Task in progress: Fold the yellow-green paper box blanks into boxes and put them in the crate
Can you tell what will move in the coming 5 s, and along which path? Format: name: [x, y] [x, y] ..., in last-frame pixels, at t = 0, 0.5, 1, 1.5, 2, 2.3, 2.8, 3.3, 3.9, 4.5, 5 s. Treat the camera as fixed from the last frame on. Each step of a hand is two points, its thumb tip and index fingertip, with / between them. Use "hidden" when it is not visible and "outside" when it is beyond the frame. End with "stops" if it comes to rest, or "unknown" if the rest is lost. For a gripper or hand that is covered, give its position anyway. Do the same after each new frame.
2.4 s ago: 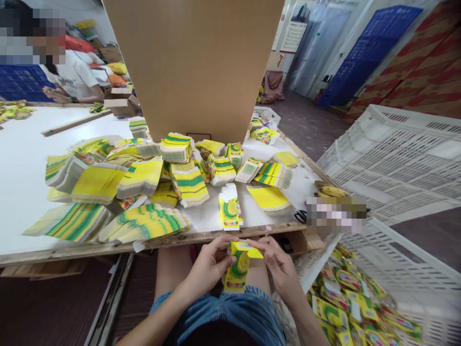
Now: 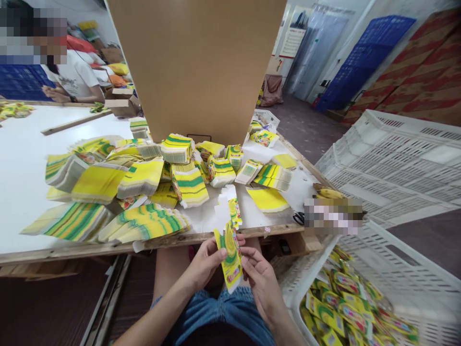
yellow-green paper box blank: [230, 257] [231, 246] [239, 270] [238, 263] [241, 275] [310, 266] hidden hidden hidden hidden hidden
yellow-green paper box blank: hidden hidden [229, 208] [229, 208] [229, 208] [229, 208] [248, 232] [239, 251] [241, 253] [240, 266] [238, 273]
left hand: [227, 254]/[238, 237] [231, 243]/[231, 240] [237, 265]/[234, 245] [237, 259]/[238, 238] [244, 268]/[244, 244] [248, 247]/[246, 222] [235, 264]/[248, 257] [236, 255]/[249, 248] [239, 259]/[232, 232] [239, 269]/[237, 236] [240, 273]/[239, 244]
right hand: [241, 256]/[239, 250] [239, 256]/[237, 259] [247, 251]/[242, 254] [250, 250]/[243, 240] [248, 247]/[241, 242] [300, 253]/[297, 250] [257, 245]/[252, 243] [247, 259]/[244, 253] [247, 255]/[252, 235] [252, 258]/[248, 241] [257, 252]/[244, 246]

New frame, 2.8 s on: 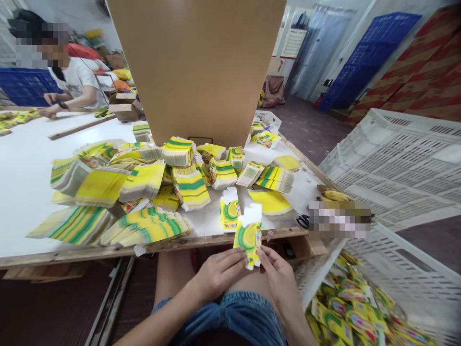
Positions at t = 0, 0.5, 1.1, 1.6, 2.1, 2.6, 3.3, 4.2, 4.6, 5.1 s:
yellow-green paper box blank: [249, 237] [239, 257] [241, 259] [240, 273] [238, 281] [236, 268] hidden hidden hidden hidden
yellow-green paper box blank: [230, 211] [230, 211] [230, 211] [230, 211] [230, 211] [230, 211] [229, 209] [243, 260] [235, 253] [237, 273]
left hand: [237, 269]/[249, 262] [237, 261]/[250, 253] [240, 264]/[233, 236] [239, 275]/[238, 240] [241, 279]/[240, 249] [241, 268]/[241, 240] [238, 242]/[239, 219] [244, 266]/[251, 247] [236, 251]/[235, 245] [235, 277]/[234, 257]
right hand: [259, 250]/[254, 248] [248, 264]/[246, 258] [248, 261]/[253, 239] [253, 264]/[249, 246] [258, 258]/[245, 251] [241, 255]/[243, 239] unknown

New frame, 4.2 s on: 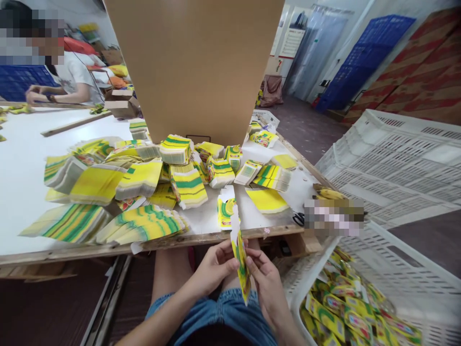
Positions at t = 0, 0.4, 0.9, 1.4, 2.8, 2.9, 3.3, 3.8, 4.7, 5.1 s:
yellow-green paper box blank: [240, 257] [232, 249] [234, 269] [234, 279] hidden hidden hidden hidden hidden hidden
yellow-green paper box blank: [226, 210] [226, 210] [226, 210] [226, 210] [226, 209] [229, 209] [237, 221] [231, 242] [234, 264] [235, 270]
left hand: [241, 262]/[248, 244] [233, 248]/[232, 242] [232, 273]/[231, 254] [232, 283]/[229, 246] [226, 225]/[230, 218] [228, 230]/[231, 221] [236, 253]/[240, 234] [230, 250]/[240, 235] [234, 261]/[231, 238] [235, 267]/[233, 235]
right hand: [246, 257]/[243, 251] [240, 257]/[240, 259] [246, 262]/[241, 248] [245, 263]/[241, 272] [285, 260]/[282, 255] [267, 254]/[262, 252] [244, 228]/[248, 227] [241, 245]/[239, 242] [244, 249]/[240, 245] [248, 246]/[242, 236]

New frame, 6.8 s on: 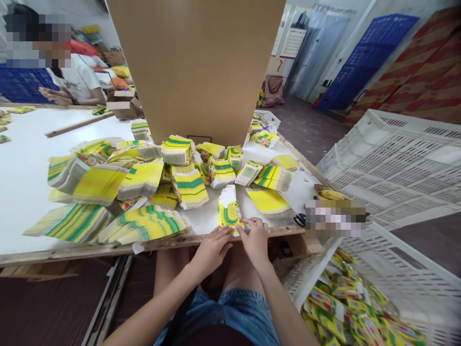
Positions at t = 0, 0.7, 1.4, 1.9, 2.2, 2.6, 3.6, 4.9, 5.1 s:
yellow-green paper box blank: [230, 213] [227, 233] [229, 235] [232, 256] [233, 253] [232, 248] hidden hidden hidden
yellow-green paper box blank: hidden hidden hidden [228, 206] [228, 206] [228, 206] [242, 222] [236, 232] [239, 246]
left hand: [231, 245]/[241, 237] [225, 235]/[235, 227] [227, 239]/[216, 218] [231, 255]/[228, 236] [232, 252]/[233, 228] [231, 247]/[232, 224] [231, 237]/[239, 235] [235, 236]/[228, 214] [239, 249]/[235, 228]
right hand: [240, 223]/[243, 222] [236, 243]/[235, 240] [237, 243]/[240, 231] [242, 238]/[239, 245] [251, 231]/[247, 220] [236, 239]/[236, 227] [250, 227]/[244, 230] [244, 234]/[247, 217] [246, 232]/[243, 234]

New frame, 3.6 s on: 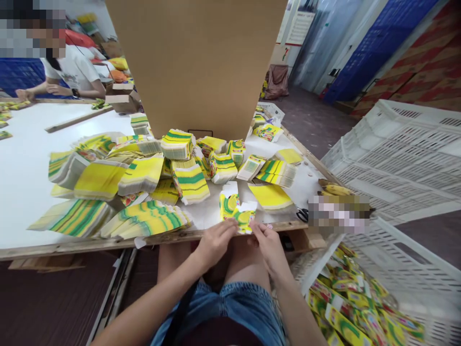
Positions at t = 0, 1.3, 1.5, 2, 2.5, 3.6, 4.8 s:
yellow-green paper box blank: [243, 218] [237, 228] [239, 243] [234, 236] [251, 246] hidden hidden
yellow-green paper box blank: hidden hidden [228, 200] [228, 200] [228, 200] [237, 234] [234, 248]
left hand: [232, 233]/[240, 230] [235, 232]/[229, 210] [239, 245]/[235, 224] [236, 237]/[236, 215] [255, 246]/[252, 220] [237, 237]/[249, 228] [237, 244]/[232, 228]
right hand: [251, 222]/[245, 226] [245, 230]/[248, 213] [247, 228]/[244, 230] [243, 225]/[237, 216] [258, 228]/[253, 221] [248, 239]/[249, 235] [255, 230]/[248, 223]

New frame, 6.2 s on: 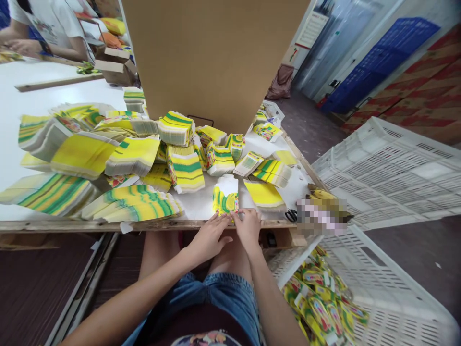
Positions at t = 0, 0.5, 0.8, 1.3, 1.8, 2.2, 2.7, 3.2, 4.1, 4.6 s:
yellow-green paper box blank: [228, 199] [225, 224] [223, 226] [220, 247] [229, 233] [232, 252] [230, 247] [253, 257] hidden hidden
yellow-green paper box blank: hidden hidden hidden [225, 198] [225, 198] [225, 198] [225, 198] [225, 198] [225, 200] [224, 223]
left hand: [231, 239]/[237, 220] [223, 223]/[233, 216] [222, 226]/[232, 218] [222, 232]/[234, 241] [229, 230]/[223, 214] [232, 248]/[231, 227] [232, 241]/[237, 222] [248, 246]/[250, 222] [226, 219]/[221, 196] [226, 225]/[234, 221]
right hand: [236, 210]/[241, 213] [231, 232]/[231, 228] [231, 232]/[232, 233] [238, 229]/[239, 224] [233, 233]/[234, 229] [243, 232]/[239, 239] [235, 236]/[235, 222] [267, 241]/[263, 235] [236, 211]/[238, 212] [232, 235]/[233, 231]

